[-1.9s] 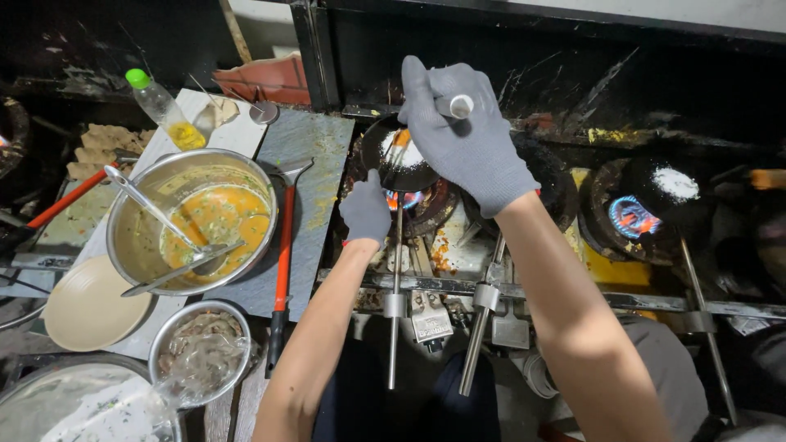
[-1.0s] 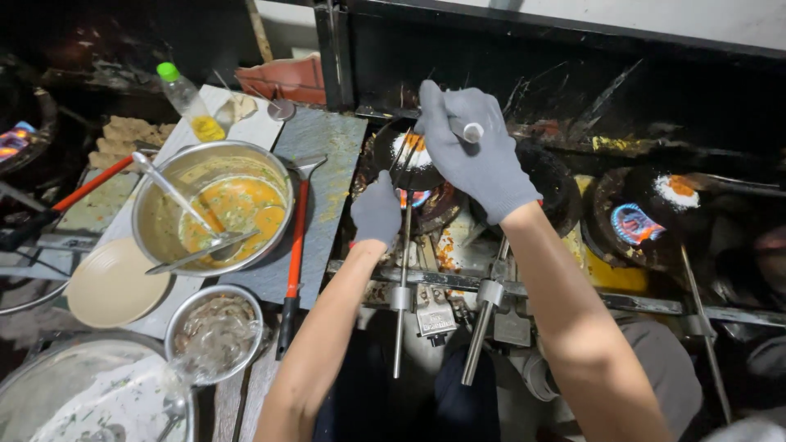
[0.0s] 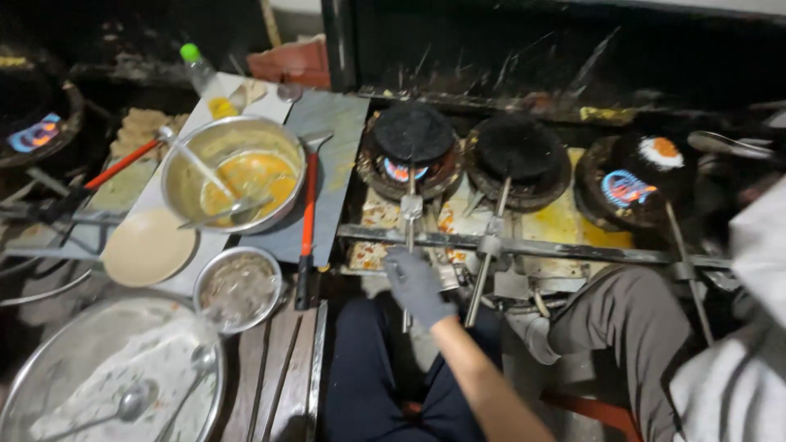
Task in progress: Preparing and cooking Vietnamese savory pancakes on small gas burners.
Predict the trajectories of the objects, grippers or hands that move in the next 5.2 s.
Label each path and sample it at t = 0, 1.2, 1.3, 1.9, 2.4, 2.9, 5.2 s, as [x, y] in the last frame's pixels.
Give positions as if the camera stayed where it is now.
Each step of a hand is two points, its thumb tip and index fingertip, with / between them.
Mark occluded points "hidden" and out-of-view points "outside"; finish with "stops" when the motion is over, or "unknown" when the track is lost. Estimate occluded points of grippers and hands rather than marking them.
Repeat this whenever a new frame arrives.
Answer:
black round pancake press with long steel handles: [413, 145] [426, 137] [432, 134] [426, 132] [436, 124] [427, 128] [428, 133]
left hand: [343, 380]/[339, 367] [430, 267]/[425, 261] [432, 277]/[420, 265] [428, 289]/[429, 288] [427, 284]/[434, 283] [423, 277]/[419, 280] [401, 354]/[393, 344]
right hand: [392, 268]/[386, 262] [415, 255]/[421, 266] [415, 260]/[417, 268] [401, 247]/[411, 265] [417, 236]/[413, 242] [403, 235]/[410, 248] [411, 254]/[419, 256]

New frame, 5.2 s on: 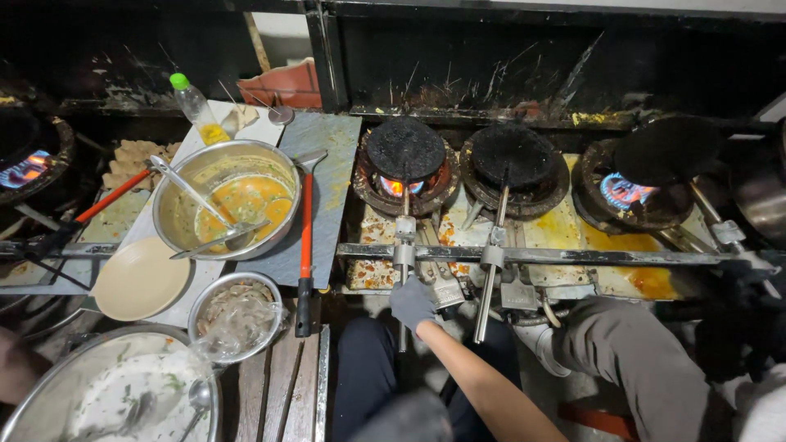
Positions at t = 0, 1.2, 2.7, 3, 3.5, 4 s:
long red-handled scraper spatula: [306, 236] [306, 236] [306, 236] [306, 236] [306, 230] [323, 242]
left hand: [389, 400]/[381, 389] [413, 312]/[405, 304] [412, 309]/[404, 303] [412, 310]/[402, 302] [319, 295]/[294, 294] [319, 301]/[327, 312]

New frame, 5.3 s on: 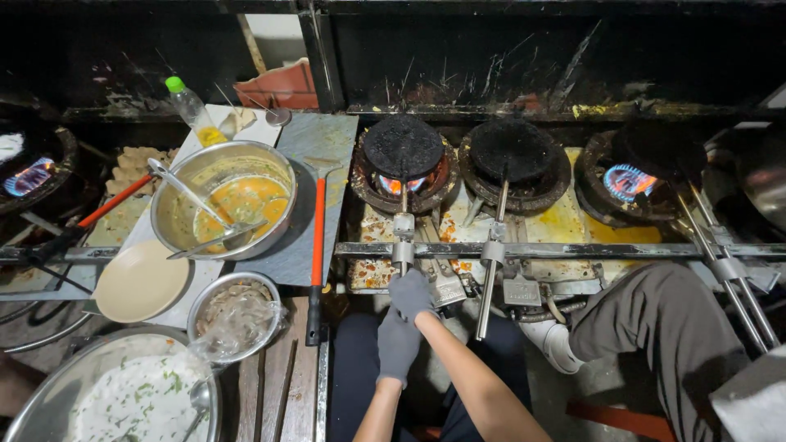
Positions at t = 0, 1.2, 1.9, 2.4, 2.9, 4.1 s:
metal tongs: hidden hidden hidden hidden [345, 346] [414, 163]
right hand: [396, 273]/[405, 280] [394, 272]/[404, 278] [392, 271]/[401, 278] [392, 275]/[399, 284] [385, 296]/[387, 301] [388, 295]/[390, 309]

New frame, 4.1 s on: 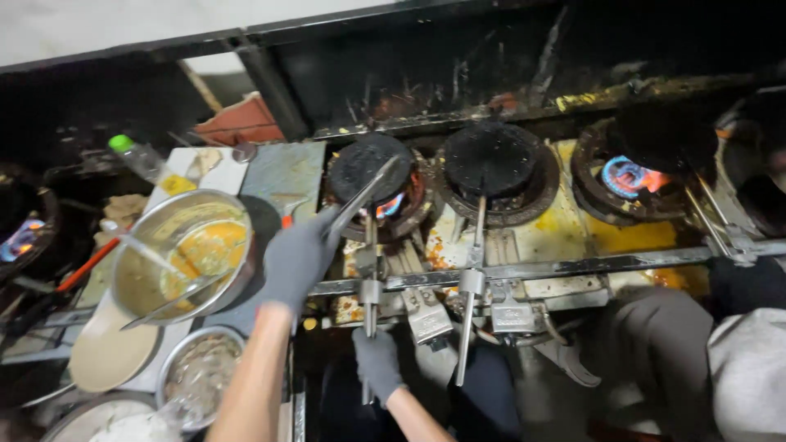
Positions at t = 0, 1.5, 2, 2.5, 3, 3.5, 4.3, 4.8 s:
black round pancake press with long steel handles: [371, 179] [359, 189] [363, 189] [362, 194] [356, 191] [359, 189] [359, 190] [353, 192]
left hand: [339, 226]/[335, 215] outside [374, 357]/[366, 344] [375, 357]/[370, 345] [378, 355]/[371, 344] [375, 353]/[370, 345] [372, 352]/[367, 345] [373, 345]/[371, 358]
right hand: [357, 330]/[359, 345] [360, 317]/[372, 325] [366, 309]/[372, 321] [364, 310]/[373, 318] [358, 308]/[374, 315] [354, 274]/[372, 290] [351, 278]/[353, 293] [347, 276]/[350, 294]

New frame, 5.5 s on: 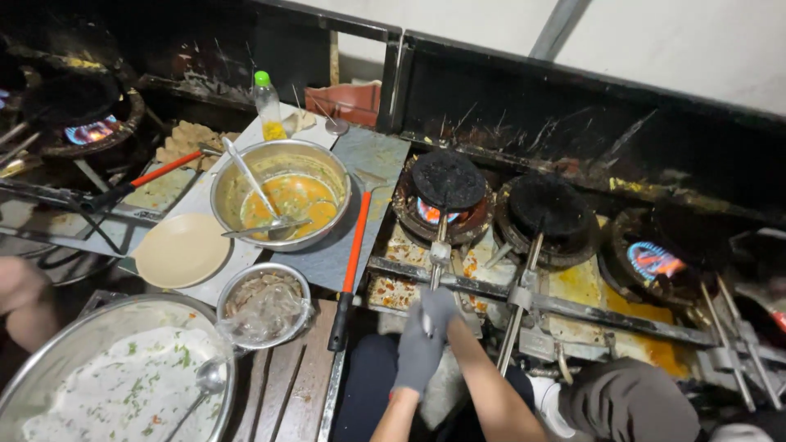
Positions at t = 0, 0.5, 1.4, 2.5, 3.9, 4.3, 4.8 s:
black round pancake press with long steel handles: [447, 190] [447, 189] [466, 206] [472, 191] [470, 202] [470, 194] [457, 193]
long red-handled scraper spatula: [355, 254] [355, 254] [410, 283] [437, 211] [439, 260] [424, 245] [343, 241]
left hand: [439, 322]/[420, 301] [423, 377]/[408, 348] [398, 341]/[391, 316] [442, 228]/[436, 235] [427, 318]/[420, 293] [409, 306]/[405, 283] [273, 272]/[241, 249]
right hand: [421, 293]/[422, 307] [424, 281]/[419, 294] [469, 208]/[464, 217] [469, 79]/[472, 112] [485, 60]/[490, 46] [499, 47]/[504, 67] [507, 38]/[529, 47]

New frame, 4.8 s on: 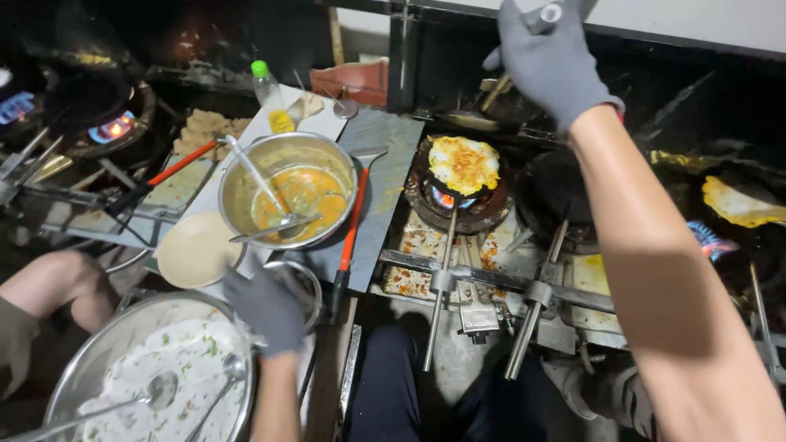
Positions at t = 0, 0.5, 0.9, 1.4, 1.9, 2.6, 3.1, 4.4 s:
black round pancake press with long steel handles: [462, 179] [457, 184] [463, 182] [458, 184] [471, 173] [487, 148] [479, 151] [483, 154]
small steel ladle: [275, 230] [294, 213] [287, 201] [283, 205] [317, 162] [470, 144] [458, 156] [467, 156]
left hand: [284, 268]/[250, 248] [282, 196]/[281, 194] [283, 204]/[281, 196] [250, 195]/[263, 208] [268, 153]/[288, 161] [455, 138]/[457, 145] [442, 156]/[443, 153] [456, 150]/[456, 154]
right hand: [505, 7]/[533, 14] [511, 20]/[504, 68] [510, 23]/[503, 68] [505, 23]/[498, 72] outside [533, 2]/outside outside/[502, 22] [492, 0]/outside

